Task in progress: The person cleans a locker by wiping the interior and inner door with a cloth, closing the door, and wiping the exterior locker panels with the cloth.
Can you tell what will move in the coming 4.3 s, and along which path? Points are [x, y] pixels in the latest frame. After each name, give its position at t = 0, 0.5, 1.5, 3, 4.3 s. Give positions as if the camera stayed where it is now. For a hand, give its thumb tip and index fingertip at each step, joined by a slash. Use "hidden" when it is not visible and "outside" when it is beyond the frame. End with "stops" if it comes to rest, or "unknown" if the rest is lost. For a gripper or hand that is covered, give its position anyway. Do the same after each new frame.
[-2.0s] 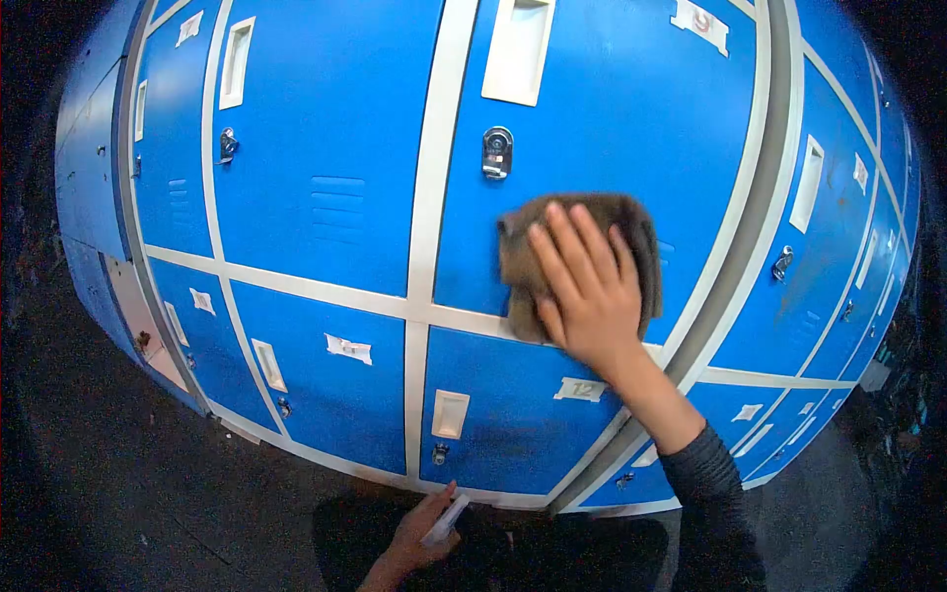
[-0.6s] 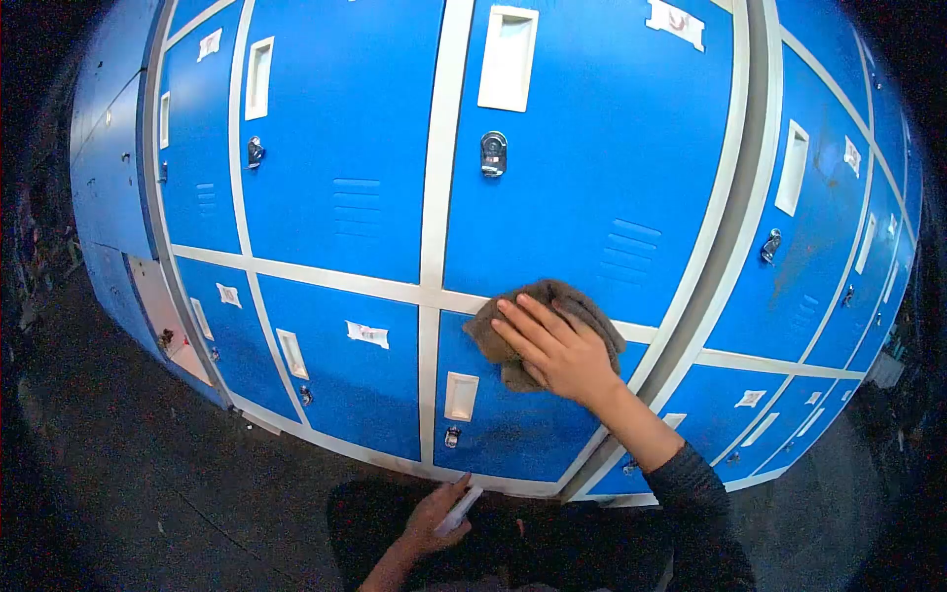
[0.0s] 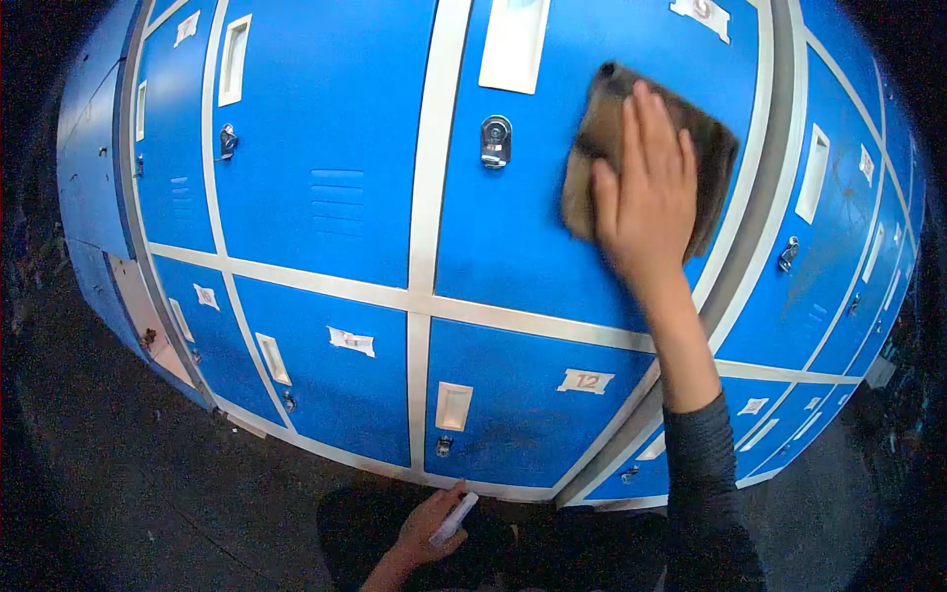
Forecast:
brown cleaning cloth: [648, 163] [576, 357] [521, 331] [585, 451] [641, 72]
clear spray bottle: [453, 519] [450, 526] [458, 525] [468, 445] [434, 494]
left hand: [463, 533]/[458, 481] [459, 537]/[457, 487] [466, 537]/[465, 488] [492, 427]/[442, 291] [443, 511]/[441, 478]
right hand: [603, 163]/[629, 99] [547, 373]/[532, 338] [505, 355]/[464, 319] [595, 450]/[594, 428] [588, 91]/[595, 7]

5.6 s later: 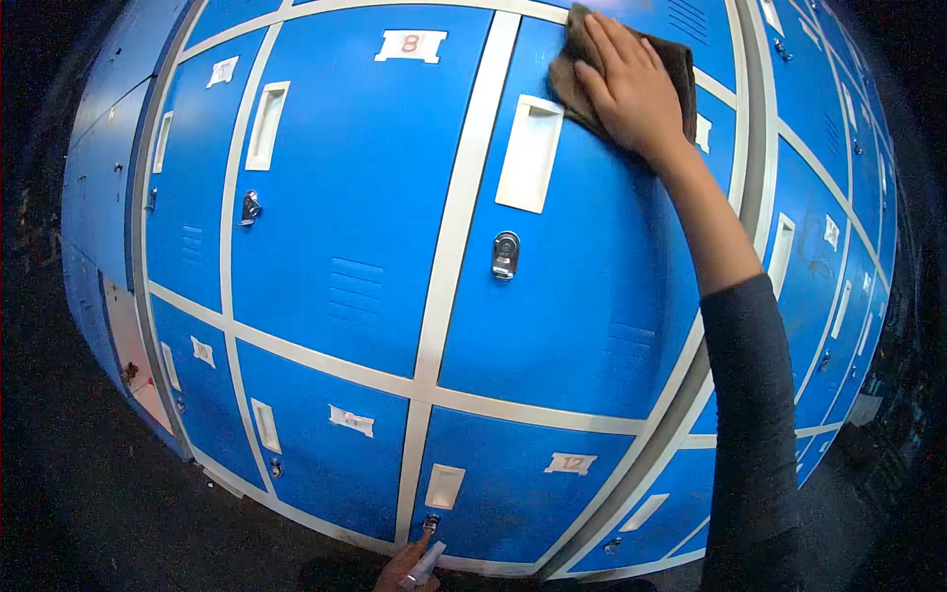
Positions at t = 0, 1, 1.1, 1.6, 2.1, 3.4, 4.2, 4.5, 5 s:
brown cleaning cloth: [621, 77] [612, 108] [605, 72] [590, 271] [603, 164] [654, 126] [563, 372] [617, 189] [623, 110]
left hand: [435, 572]/[435, 542] [429, 578]/[434, 548] [429, 578]/[434, 547] [435, 584]/[435, 545] [430, 575]/[435, 543] [428, 572]/[433, 542] [436, 590]/[425, 542] [443, 589]/[430, 549] [450, 588]/[442, 554]
right hand: [583, 64]/[591, 14] [574, 102]/[576, 46] [567, 56]/[571, 8] [550, 306]/[564, 231] [569, 175]/[575, 110] [621, 127]/[634, 78] [542, 413]/[528, 356] [582, 205]/[590, 136] [585, 111]/[601, 57]

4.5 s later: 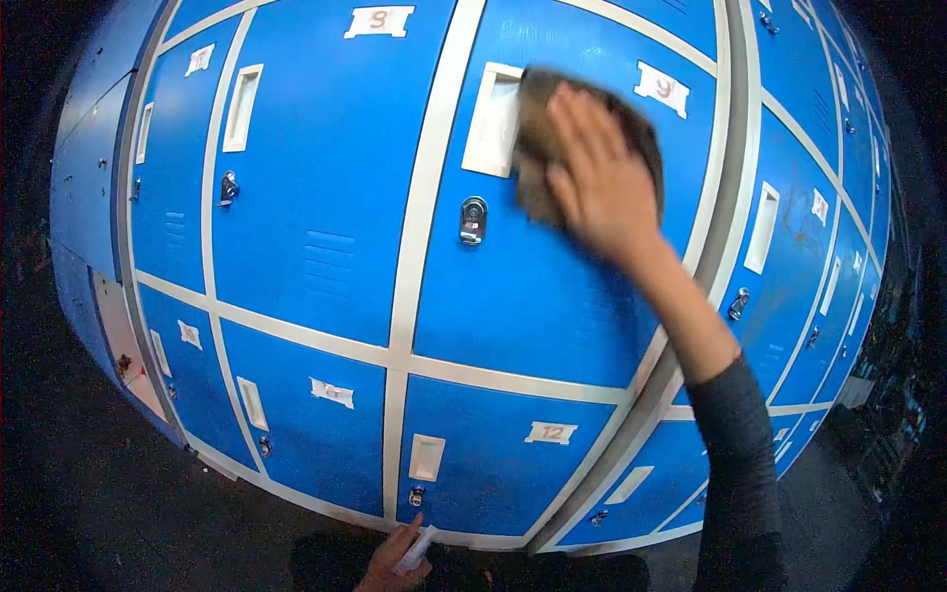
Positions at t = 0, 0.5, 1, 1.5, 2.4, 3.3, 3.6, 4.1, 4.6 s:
brown cleaning cloth: [586, 152] [592, 75] [533, 348] [548, 36] [542, 319] [528, 121] [538, 334] [620, 79] [587, 239]
right hand: [551, 169]/[556, 100] [553, 77]/[569, 23] [516, 377]/[498, 324] [514, 27]/outside [531, 354]/[497, 303] [487, 144]/[482, 78] [511, 368]/[494, 314] [582, 81]/[591, 25] [546, 273]/[548, 197]

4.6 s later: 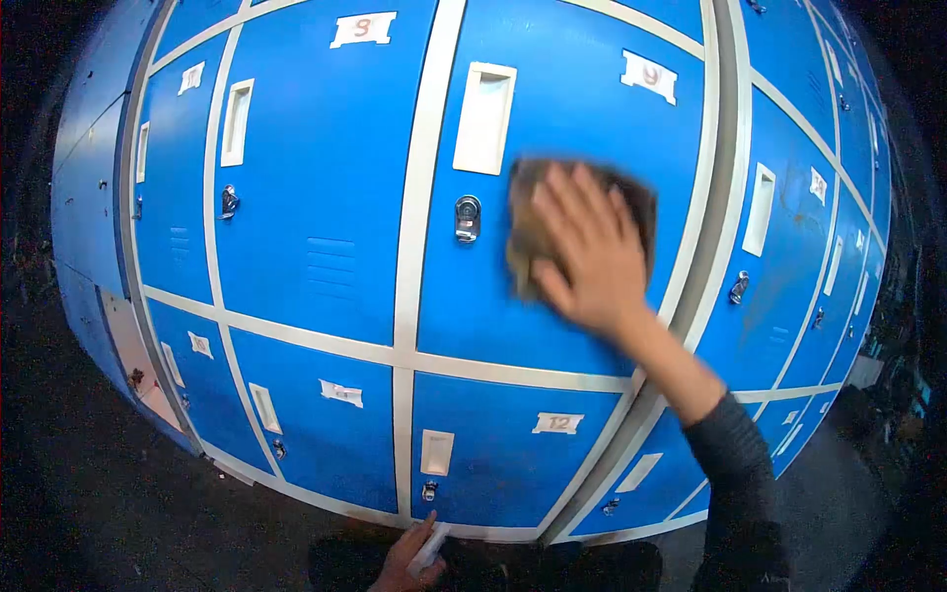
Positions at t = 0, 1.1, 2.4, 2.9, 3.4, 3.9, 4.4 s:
brown cleaning cloth: [580, 231] [655, 215] [542, 249] [571, 210] [634, 79] [601, 344] [678, 78]
left hand: [437, 555]/[426, 522] [442, 562]/[429, 518] [444, 554]/[433, 518] [444, 561]/[442, 527] [448, 561]/[439, 523] [442, 558]/[439, 527] [453, 554]/[454, 523]
right hand: [541, 266]/[538, 191] [617, 220]/[655, 167] [515, 291]/[491, 224] [552, 241]/[529, 171] [596, 82]/[611, 31] [575, 377]/[567, 322] [652, 53]/[679, 20]

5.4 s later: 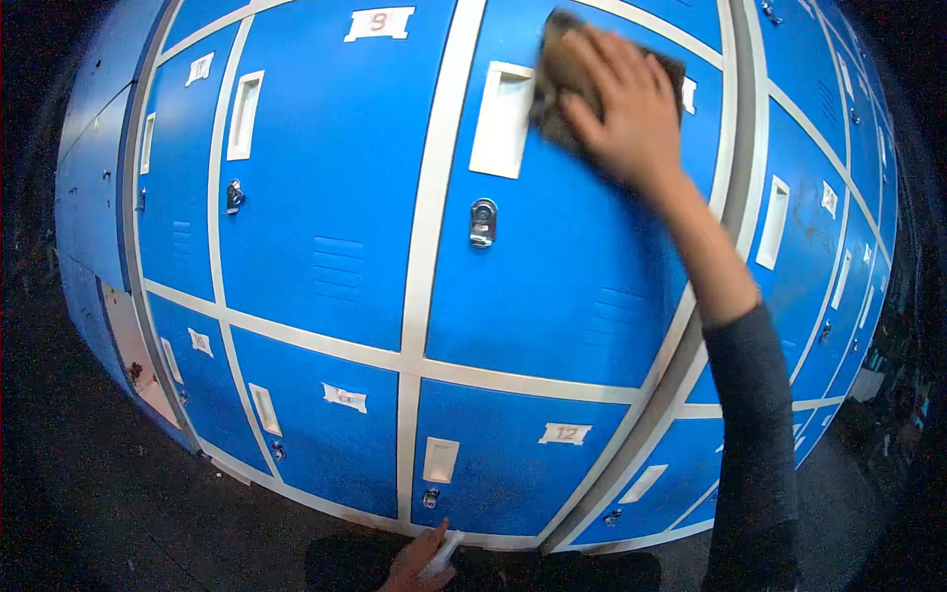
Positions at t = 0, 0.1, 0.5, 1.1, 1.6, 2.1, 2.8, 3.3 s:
brown cleaning cloth: [605, 89] [608, 46] [574, 207] [593, 111] [514, 97] [533, 396] [657, 63] [569, 412]
right hand: [572, 97]/[574, 36] [573, 34]/outside [540, 248]/[525, 168] [552, 127]/[554, 61] [483, 113]/[455, 61] [525, 429]/[486, 395] [622, 61]/[645, 12] [547, 442]/[532, 398]

